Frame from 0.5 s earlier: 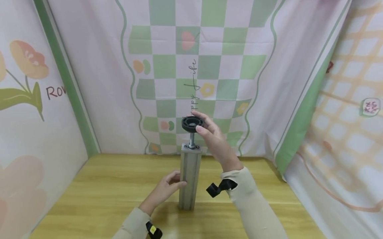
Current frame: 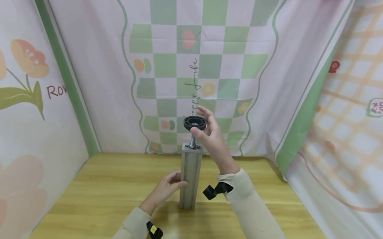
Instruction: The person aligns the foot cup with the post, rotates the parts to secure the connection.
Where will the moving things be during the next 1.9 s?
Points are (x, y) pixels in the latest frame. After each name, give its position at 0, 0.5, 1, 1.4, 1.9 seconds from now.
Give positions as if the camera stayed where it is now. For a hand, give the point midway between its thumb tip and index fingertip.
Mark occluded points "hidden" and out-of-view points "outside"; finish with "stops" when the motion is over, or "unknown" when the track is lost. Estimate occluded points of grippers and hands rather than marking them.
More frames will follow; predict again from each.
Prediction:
right hand: (203, 115) (204, 117) (203, 121) (202, 124) (204, 115)

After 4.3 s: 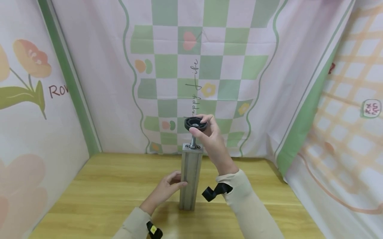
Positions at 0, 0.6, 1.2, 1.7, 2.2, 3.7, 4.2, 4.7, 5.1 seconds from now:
right hand: (204, 127) (208, 116) (206, 120) (207, 126) (202, 127) (207, 124) (202, 126) (199, 125) (210, 114)

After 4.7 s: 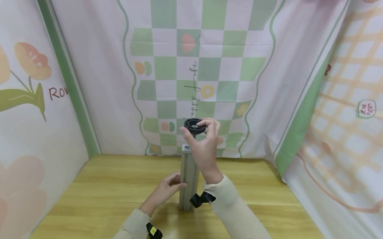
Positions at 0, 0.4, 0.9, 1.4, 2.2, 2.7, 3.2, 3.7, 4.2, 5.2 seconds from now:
right hand: (198, 126) (209, 115) (206, 118) (207, 125) (199, 128) (207, 118) (202, 120) (202, 122) (202, 126) (202, 119)

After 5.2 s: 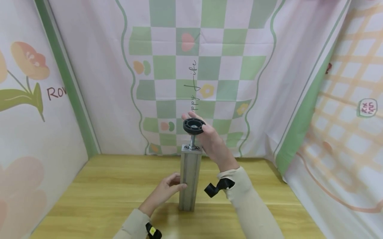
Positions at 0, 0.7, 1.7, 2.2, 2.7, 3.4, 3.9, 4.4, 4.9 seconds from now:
black foot cup with threaded stem: (194, 128) (194, 128) (193, 128) (193, 128) (194, 128) (216, 129) (235, 146) (236, 183) (232, 199)
silver aluminum post: (190, 179) (189, 179) (189, 178) (190, 180) (190, 180) (196, 174) (192, 175) (176, 188) (174, 199)
left hand: (194, 181) (194, 181) (194, 182) (199, 184) (200, 183) (202, 182) (191, 182) (182, 188) (180, 198)
right hand: (202, 119) (202, 121) (201, 121) (201, 121) (202, 122) (223, 125) (245, 141) (245, 177) (241, 193)

